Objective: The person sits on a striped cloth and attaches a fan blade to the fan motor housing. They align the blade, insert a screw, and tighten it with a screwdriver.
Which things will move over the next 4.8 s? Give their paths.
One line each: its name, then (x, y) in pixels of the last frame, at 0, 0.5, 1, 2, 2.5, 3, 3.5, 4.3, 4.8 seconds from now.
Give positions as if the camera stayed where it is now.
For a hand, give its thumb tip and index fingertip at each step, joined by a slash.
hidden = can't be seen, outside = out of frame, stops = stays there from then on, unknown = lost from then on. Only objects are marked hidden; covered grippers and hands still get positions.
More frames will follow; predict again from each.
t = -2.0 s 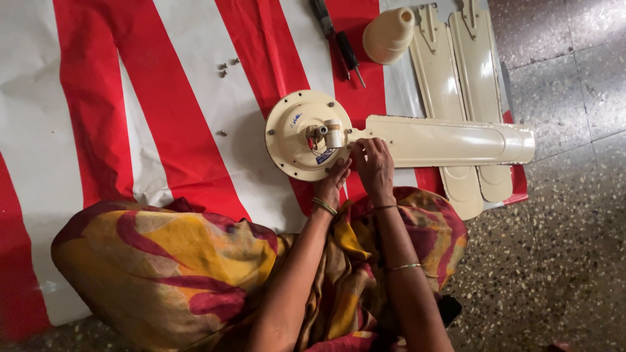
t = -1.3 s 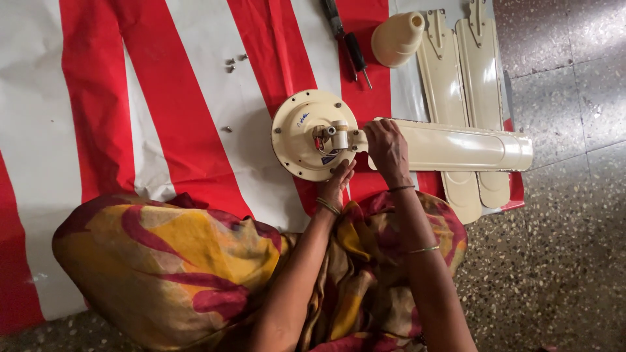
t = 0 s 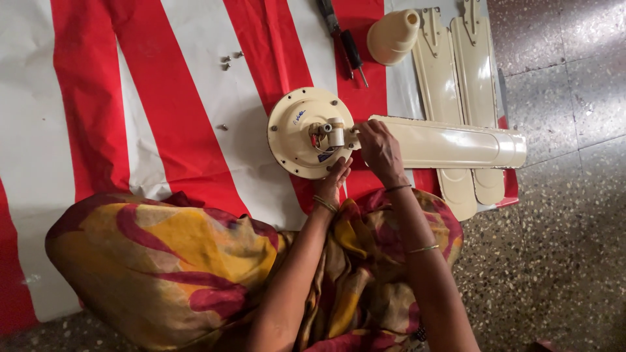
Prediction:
black-handled screwdriver: (353, 56) (353, 56) (353, 56) (353, 56) (353, 56) (353, 56) (353, 56) (402, 123) (406, 139)
right hand: (359, 134)/(358, 129) (358, 140)/(359, 137) (357, 147)/(358, 145) (358, 148)/(360, 146) (357, 150)/(358, 146) (357, 145)/(360, 147) (367, 72)/(367, 69) (399, 126)/(422, 107) (402, 145)/(422, 128)

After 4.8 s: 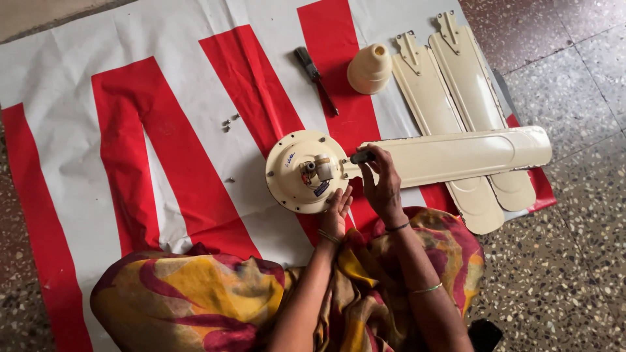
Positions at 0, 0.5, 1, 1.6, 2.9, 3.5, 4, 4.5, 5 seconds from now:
black-handled screwdriver: (359, 157) (352, 157) (356, 153) (354, 153) (355, 156) (356, 155) (356, 159) (358, 171) (355, 180)
left hand: (339, 192)/(339, 186) (338, 192)/(336, 185) (337, 192)/(334, 184) (336, 191)/(334, 184) (337, 191)/(333, 184) (336, 192)/(334, 184) (335, 192)/(332, 185) (312, 204)/(312, 200) (312, 199)/(311, 196)
right hand: (360, 163)/(370, 144) (353, 163)/(362, 141) (356, 155)/(365, 130) (356, 156)/(362, 130) (354, 160)/(367, 131) (353, 161)/(365, 134) (349, 159)/(367, 135) (358, 172)/(372, 149) (356, 181)/(370, 158)

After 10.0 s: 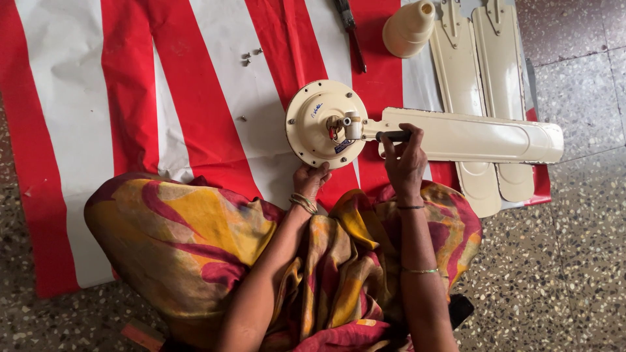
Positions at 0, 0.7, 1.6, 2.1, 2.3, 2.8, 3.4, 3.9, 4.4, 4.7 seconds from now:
black-handled screwdriver: (388, 136) (379, 134) (387, 122) (373, 122) (373, 122) (374, 116) (376, 116) (370, 116) (375, 109) (375, 111)
left hand: (326, 165)/(323, 158) (327, 163)/(322, 156) (333, 164)/(329, 156) (335, 165)/(330, 156) stops
right hand: (385, 136)/(403, 124) (377, 138)/(389, 120) (385, 129)/(401, 107) (372, 126)/(382, 102) (371, 126)/(381, 102) (374, 118)/(379, 104) (369, 116)/(385, 108) (369, 118)/(375, 100) (370, 109)/(384, 101) (368, 109)/(385, 100)

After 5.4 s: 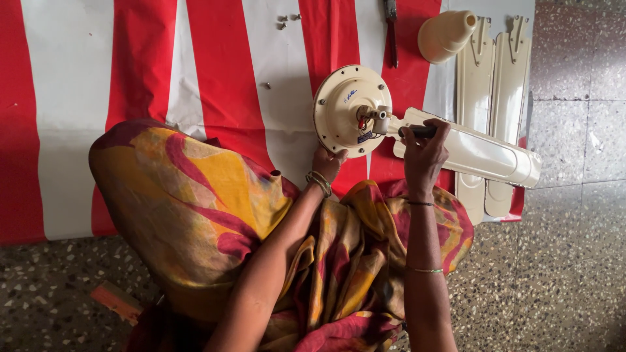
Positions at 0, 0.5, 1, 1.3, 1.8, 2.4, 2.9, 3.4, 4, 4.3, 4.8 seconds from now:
right hand: (407, 128)/(426, 123) (406, 127)/(424, 122) (407, 142)/(415, 127) (405, 137)/(418, 128) (405, 139)/(423, 122) (401, 135)/(413, 129) (402, 133)/(415, 134) (408, 139)/(419, 138) (403, 122)/(414, 123) (403, 123)/(413, 123) (403, 128)/(413, 120)

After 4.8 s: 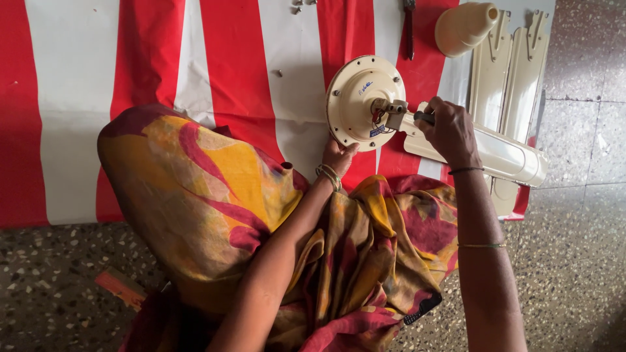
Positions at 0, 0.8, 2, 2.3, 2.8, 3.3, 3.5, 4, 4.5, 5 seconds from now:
black-handled screwdriver: (423, 116) (434, 111) (434, 111) (431, 110) (434, 109) (435, 106) (435, 107) (437, 136) (434, 133) (432, 126)
right hand: (418, 122)/(429, 115) (433, 115)/(443, 105) (424, 107)/(443, 109) (427, 113)/(438, 105) (423, 108)/(446, 100) (432, 109)/(446, 98) (431, 105)/(444, 101) (433, 136)/(452, 133) (430, 132)/(449, 132) (426, 127)/(439, 116)

